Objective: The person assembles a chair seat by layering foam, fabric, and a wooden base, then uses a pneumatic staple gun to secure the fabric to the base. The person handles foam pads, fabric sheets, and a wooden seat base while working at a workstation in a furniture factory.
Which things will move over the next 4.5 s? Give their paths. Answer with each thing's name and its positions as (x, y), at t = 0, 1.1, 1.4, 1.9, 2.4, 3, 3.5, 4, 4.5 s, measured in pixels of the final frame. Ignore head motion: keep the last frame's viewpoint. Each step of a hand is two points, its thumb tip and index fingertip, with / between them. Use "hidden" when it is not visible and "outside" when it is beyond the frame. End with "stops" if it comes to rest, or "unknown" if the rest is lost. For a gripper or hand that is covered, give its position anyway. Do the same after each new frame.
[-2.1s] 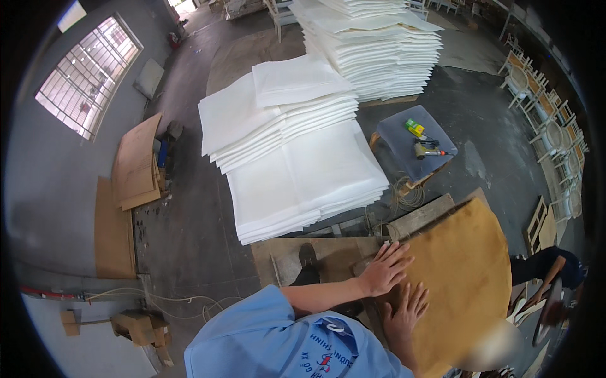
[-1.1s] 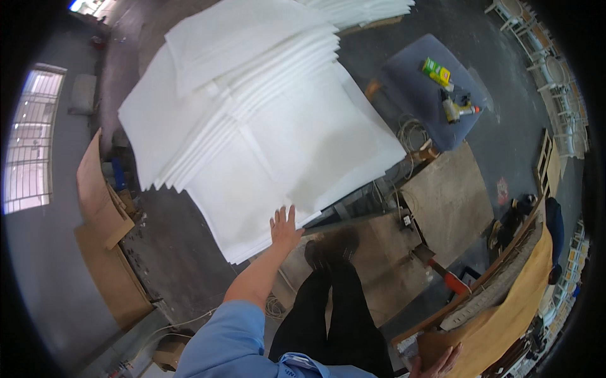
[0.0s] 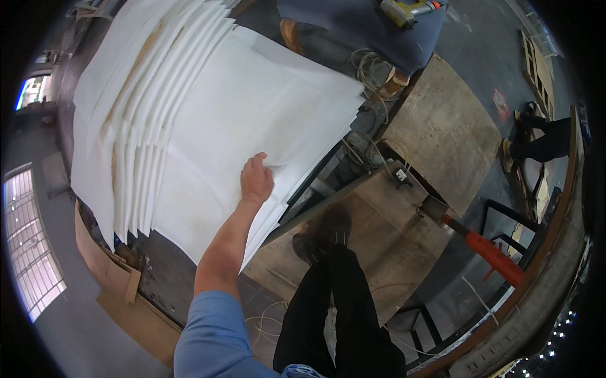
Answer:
wooden seat base with white foam padding: (260, 118) (193, 90) (53, 193) outside outside hidden hidden hidden hidden
left hand: (266, 168)/(263, 152) (129, 125)/(129, 113) unknown
right hand: outside outside/(459, 375) (420, 373)/(452, 361) unknown

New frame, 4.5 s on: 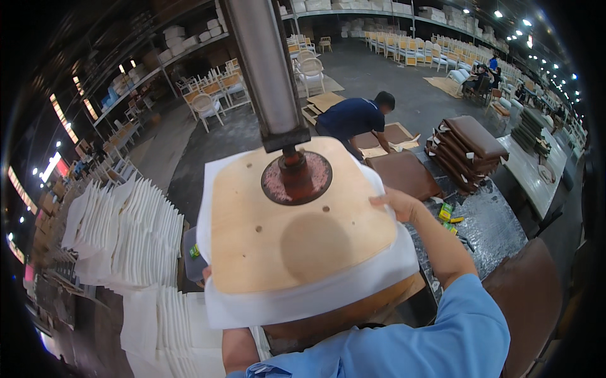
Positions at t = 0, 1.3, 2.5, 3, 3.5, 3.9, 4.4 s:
wooden seat base with white foam padding: (301, 225) (299, 243) (317, 254) (321, 256) (329, 255) (330, 257) (325, 260)
left hand: (211, 257)/(225, 249) (232, 281)/(246, 273) (272, 304)/(271, 299) (263, 310)/(259, 303) (282, 330)/(292, 328) (304, 332)/(310, 328) (321, 334)/(321, 320)
right hand: (366, 201)/(357, 189) (387, 239)/(382, 242) (394, 256)/(392, 250) (396, 260)/(402, 250) (418, 255)/(403, 267) (415, 248)/(404, 255) (383, 272)/(375, 278)

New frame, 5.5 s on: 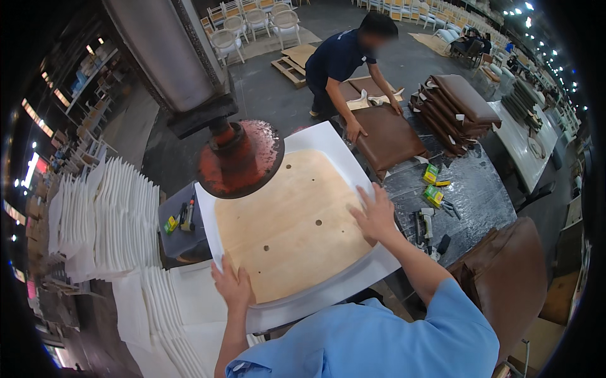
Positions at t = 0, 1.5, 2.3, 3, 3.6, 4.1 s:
left hand: (241, 270)/(224, 258) (271, 228)/(260, 210) (271, 230)/(257, 214) (269, 228)/(257, 214) (220, 241)/(215, 239) (208, 248)/(207, 244)
right hand: (354, 211)/(362, 188) (274, 179)/(272, 175) (277, 161)/(274, 149) (297, 173)/(297, 161) (315, 213)/(314, 189) (359, 172)/(372, 158)

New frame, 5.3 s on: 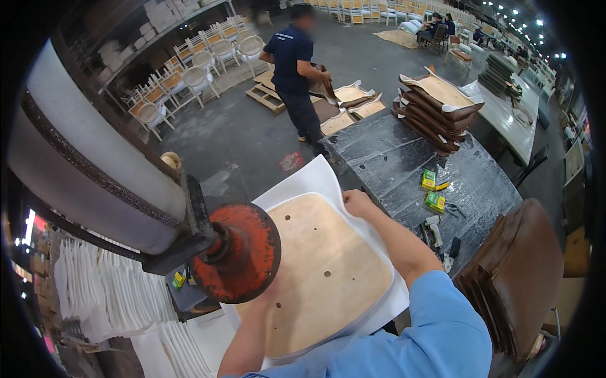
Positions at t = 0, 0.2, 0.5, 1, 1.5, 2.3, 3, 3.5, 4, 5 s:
wooden seat base with white foam padding: (311, 269) (311, 269) (311, 269) (311, 269) (311, 269) (311, 269) (306, 271) (297, 272) (297, 274) (295, 277)
tan-backed upholstery sheet: hidden (333, 196) (354, 199) (389, 249) hidden hidden (359, 219) hidden hidden hidden
left hand: (276, 261)/(273, 251) (355, 249)/(348, 230) (362, 250)/(354, 229) (366, 308)/(369, 280) (360, 305)/(360, 286) (243, 326)/(245, 325) (238, 306)/(240, 312) (237, 303)/(236, 309) (248, 350)/(262, 346) (285, 343)/(288, 338)
right hand: (341, 204)/(343, 202) (334, 202)/(338, 203) (354, 209)/(356, 209) (392, 257)/(391, 254) (393, 262)/(389, 258) (388, 231)/(384, 231) (363, 228)/(366, 227) (360, 229)/(362, 227) (402, 268)/(400, 260) (326, 330)/(298, 315)

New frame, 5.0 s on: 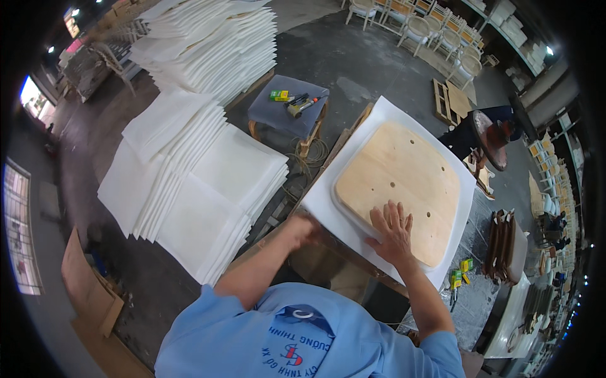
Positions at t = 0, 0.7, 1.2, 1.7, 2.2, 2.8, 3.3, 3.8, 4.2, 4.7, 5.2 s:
left hand: (322, 216)/(324, 216) (350, 231)/(347, 232) (349, 156)/(341, 138) (353, 151)/(351, 134) (356, 147)/(354, 131) (361, 156)/(361, 143) (361, 162)/(361, 147) (358, 164)/(360, 150) (359, 183)/(360, 161) (357, 189)/(359, 166) (362, 174)/(361, 164)
right hand: (370, 241)/(379, 208) (397, 221)/(410, 203) (434, 213)/(441, 207) (435, 215)/(443, 210) (436, 211)/(444, 208) (437, 210)/(444, 203) (437, 210)/(444, 203) (433, 211)/(440, 204) (411, 214)/(420, 200) (403, 219)/(414, 206) (422, 212)/(422, 207)

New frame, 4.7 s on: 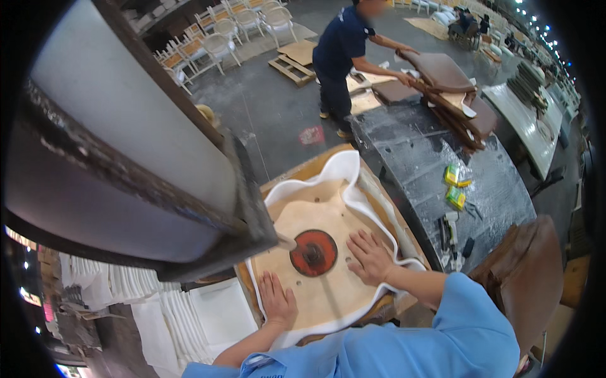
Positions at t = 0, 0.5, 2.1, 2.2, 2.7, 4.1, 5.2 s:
tan-backed upholstery sheet: (308, 172) (308, 172) (348, 317) (347, 319) (352, 317) hidden hidden
pneumatic staple gun: (450, 230) (450, 230) (450, 230) (450, 230) (450, 230) (442, 269) (402, 284)
left hand: (289, 287)/(271, 270) (277, 280)/(269, 269) (306, 337)/(322, 340) (303, 331)/(317, 338) (307, 331)/(314, 336) (436, 286)/(439, 286) (420, 322)/(415, 298)
right hand: (348, 264)/(347, 239) (355, 247)/(353, 235) (388, 280)/(386, 304) (383, 280)/(383, 301) (390, 286)/(387, 297) (463, 261)/(446, 269) (425, 277)/(402, 284)

